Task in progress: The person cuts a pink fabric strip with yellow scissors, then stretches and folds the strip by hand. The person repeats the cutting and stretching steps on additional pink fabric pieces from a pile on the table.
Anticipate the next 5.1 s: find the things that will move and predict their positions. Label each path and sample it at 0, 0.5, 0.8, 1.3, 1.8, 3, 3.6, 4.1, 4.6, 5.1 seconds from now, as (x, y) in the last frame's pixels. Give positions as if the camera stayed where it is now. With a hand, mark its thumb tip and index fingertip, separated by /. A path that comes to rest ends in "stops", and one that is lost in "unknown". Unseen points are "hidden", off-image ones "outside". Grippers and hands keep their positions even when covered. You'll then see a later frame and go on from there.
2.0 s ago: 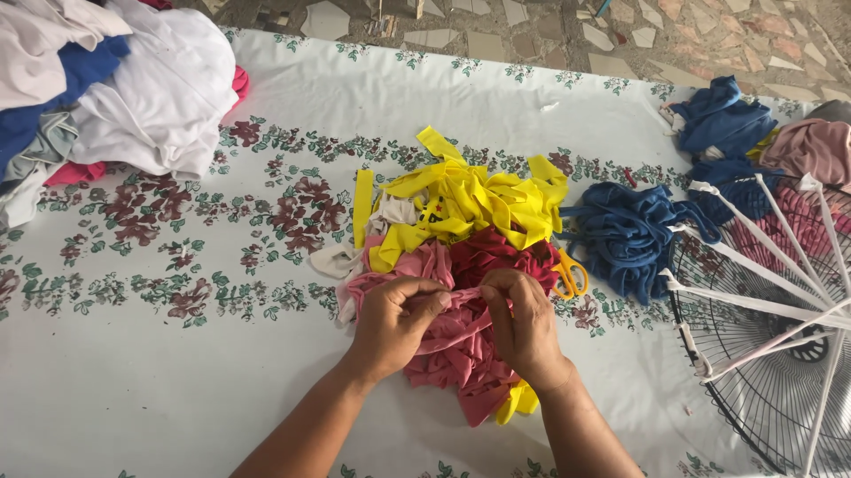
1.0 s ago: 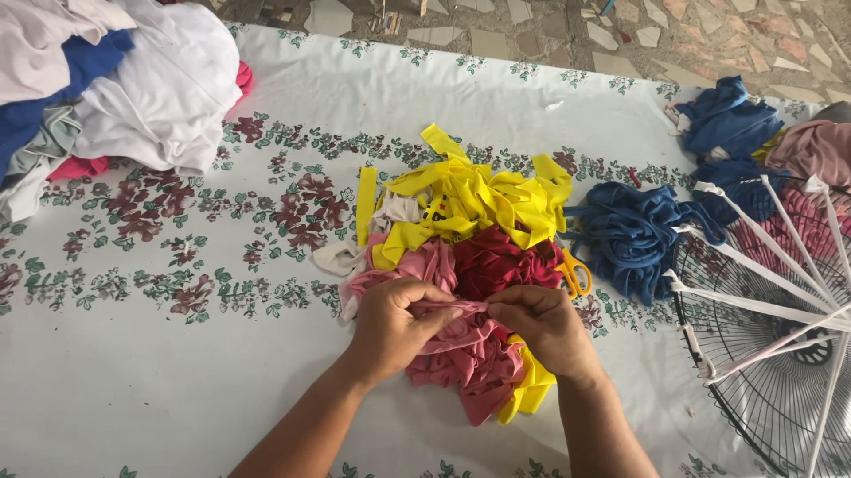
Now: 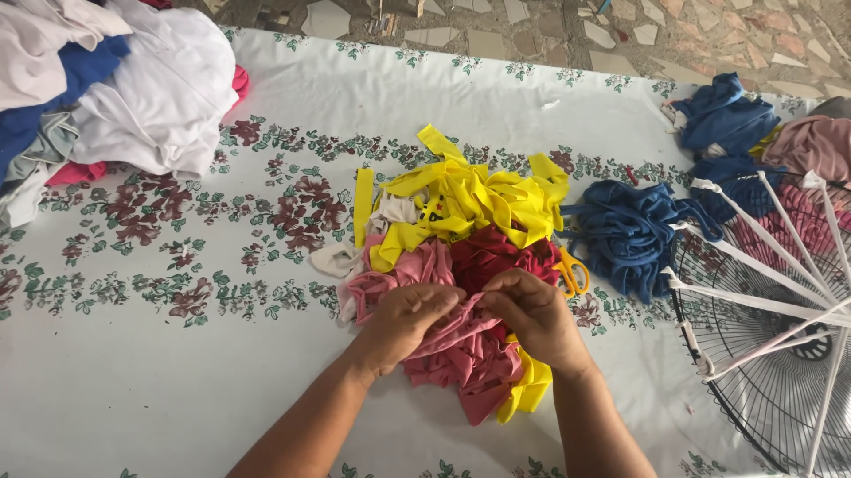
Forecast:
long pink fabric strip: (469, 304) (476, 306) (465, 305) (462, 304) (460, 313) (454, 263) (472, 306) (429, 247) (458, 317) (453, 280)
left hand: (448, 295)/(456, 299) (453, 302)/(458, 291) (448, 309)/(454, 298) (443, 301)/(435, 293) (447, 319)/(444, 276) (350, 246)/(352, 261) (460, 311)/(454, 325) (290, 224)/(305, 246) (464, 338)/(472, 314) (404, 275)/(395, 290)
right hand: (488, 301)/(483, 293) (506, 300)/(490, 299) (487, 310)/(480, 308) (489, 303)/(482, 309) (481, 310)/(478, 315) (557, 268)/(555, 305) (495, 296)/(497, 328) (560, 259)/(561, 296) (466, 314)/(458, 325) (505, 276)/(506, 312)

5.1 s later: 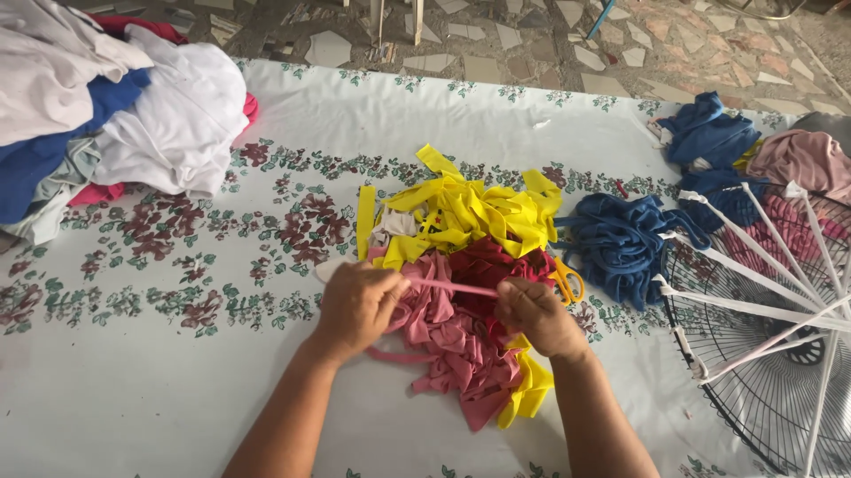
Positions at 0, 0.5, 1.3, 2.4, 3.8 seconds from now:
long pink fabric strip: (452, 285) (430, 256) (467, 313) (471, 312) (476, 271)
left hand: (406, 281)/(397, 296) (320, 238)/(321, 255) (453, 309)/(447, 323) (449, 322)/(432, 332) (436, 315)/(429, 325)
right hand: (502, 281)/(503, 316) (537, 261)/(539, 292) (482, 302)/(493, 334) (496, 297)/(480, 278) (482, 286)/(489, 260)

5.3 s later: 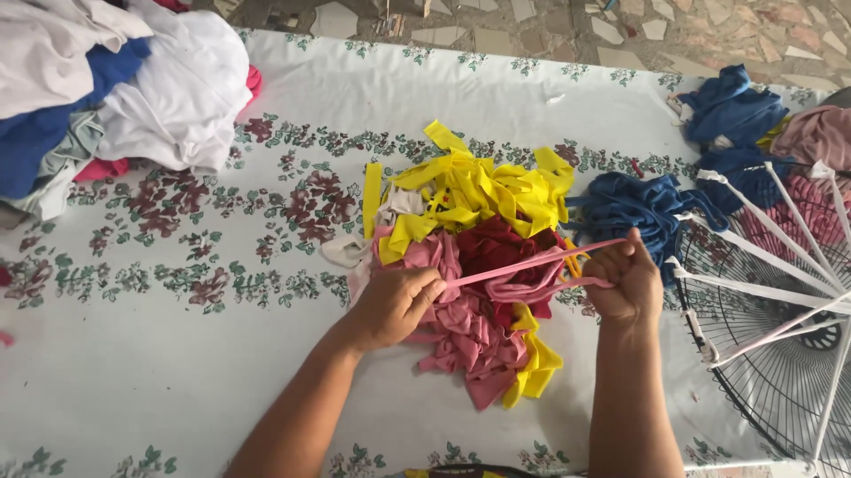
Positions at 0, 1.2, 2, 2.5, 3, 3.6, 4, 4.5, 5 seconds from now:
long pink fabric strip: (529, 264) (530, 263) (536, 282) (528, 281) (520, 274) (538, 278) (536, 277) (663, 191) (630, 203)
left hand: (439, 282)/(431, 302) (450, 284)/(441, 306) (466, 302)/(458, 311) (463, 293)/(454, 308) (459, 289)/(452, 305) (437, 279)/(423, 299) (433, 285)/(429, 253) (423, 296)/(405, 299) (428, 281)/(431, 272)
right hand: (638, 229)/(634, 254) (606, 228)/(595, 250) (604, 229)/(603, 271) (465, 282)/(466, 323) (569, 231)/(570, 257) (577, 237)/(580, 257) (519, 292)/(530, 244) (687, 213)/(652, 196) (627, 227)/(634, 211)

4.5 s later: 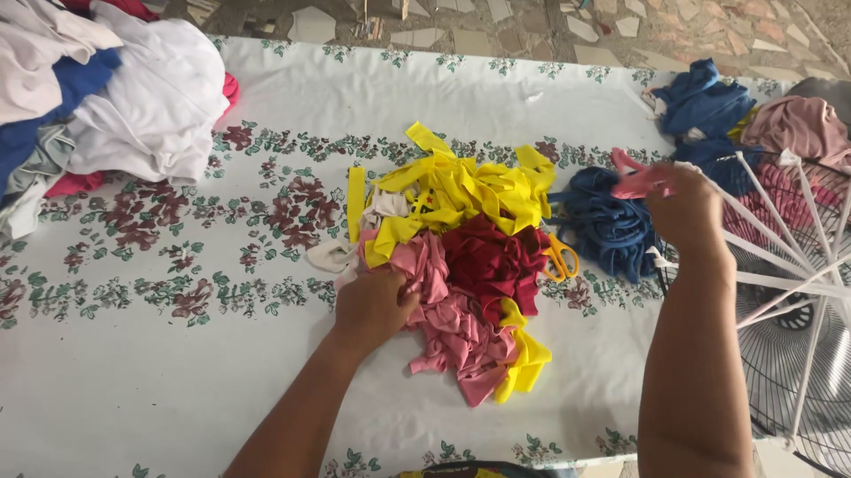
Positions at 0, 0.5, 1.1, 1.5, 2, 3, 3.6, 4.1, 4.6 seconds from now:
long pink fabric strip: (640, 178) (609, 192) stops
pink fabric strip: (410, 270) (413, 262) (428, 246) (457, 268) (420, 264) (461, 270) (442, 263) (445, 262) (450, 258)
left hand: (411, 294)/(393, 298) (415, 278)/(418, 269) (436, 277)/(442, 248) (422, 280)/(418, 262) (432, 281)/(426, 284) (436, 310)/(427, 296) (450, 261)/(445, 251) (450, 258)/(448, 245) (458, 260)/(440, 228)
right hand: (664, 199)/(630, 184) (608, 216)/(614, 199) (448, 250)/(429, 234) (498, 208)/(489, 205) (447, 277)/(471, 263) (487, 254)/(481, 245) (466, 259)/(465, 246) (451, 261)/(452, 246) (464, 252)/(463, 246)

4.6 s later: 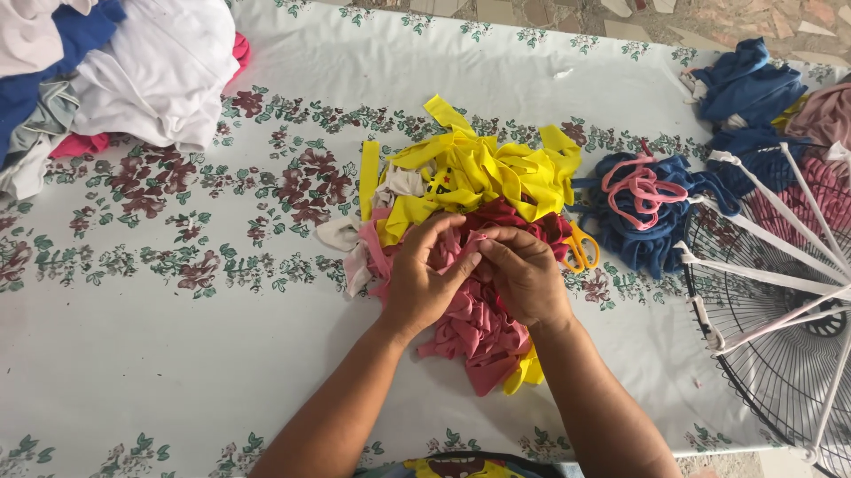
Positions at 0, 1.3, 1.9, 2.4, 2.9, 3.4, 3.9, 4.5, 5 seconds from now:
left hand: (476, 253)/(459, 218) (477, 259)/(472, 249) (479, 263)/(473, 243) (487, 260)/(482, 248) (481, 262)/(478, 253) (464, 257)/(466, 254) (461, 252)/(463, 258) (465, 253)/(467, 249) (474, 259)/(467, 242)
right hand: (483, 244)/(481, 238) (480, 249)/(493, 224) (489, 251)/(502, 238) (478, 251)/(493, 220) (480, 254)/(492, 217) (471, 255)/(478, 226) (475, 250)/(472, 232) (472, 251)/(481, 215) (473, 261)/(483, 216)

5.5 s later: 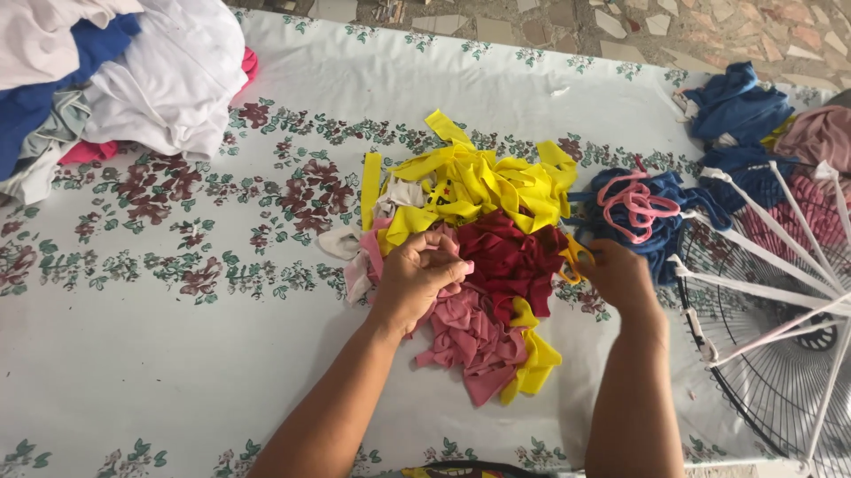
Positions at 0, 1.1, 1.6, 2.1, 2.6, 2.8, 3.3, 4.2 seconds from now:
yellow-handled scissors: (573, 258) (542, 312) (533, 299) (536, 292) stops
left hand: (469, 268)/(456, 251) (473, 265)/(480, 236) (473, 274)/(487, 232) (467, 270)/(484, 229) stops
right hand: (576, 267)/(591, 249) (550, 362)/(517, 310) (534, 339)/(507, 290) (539, 337)/(510, 285) (533, 334)/(508, 289) (533, 334)/(508, 288) (535, 335)/(509, 290) (527, 329)/(507, 288)

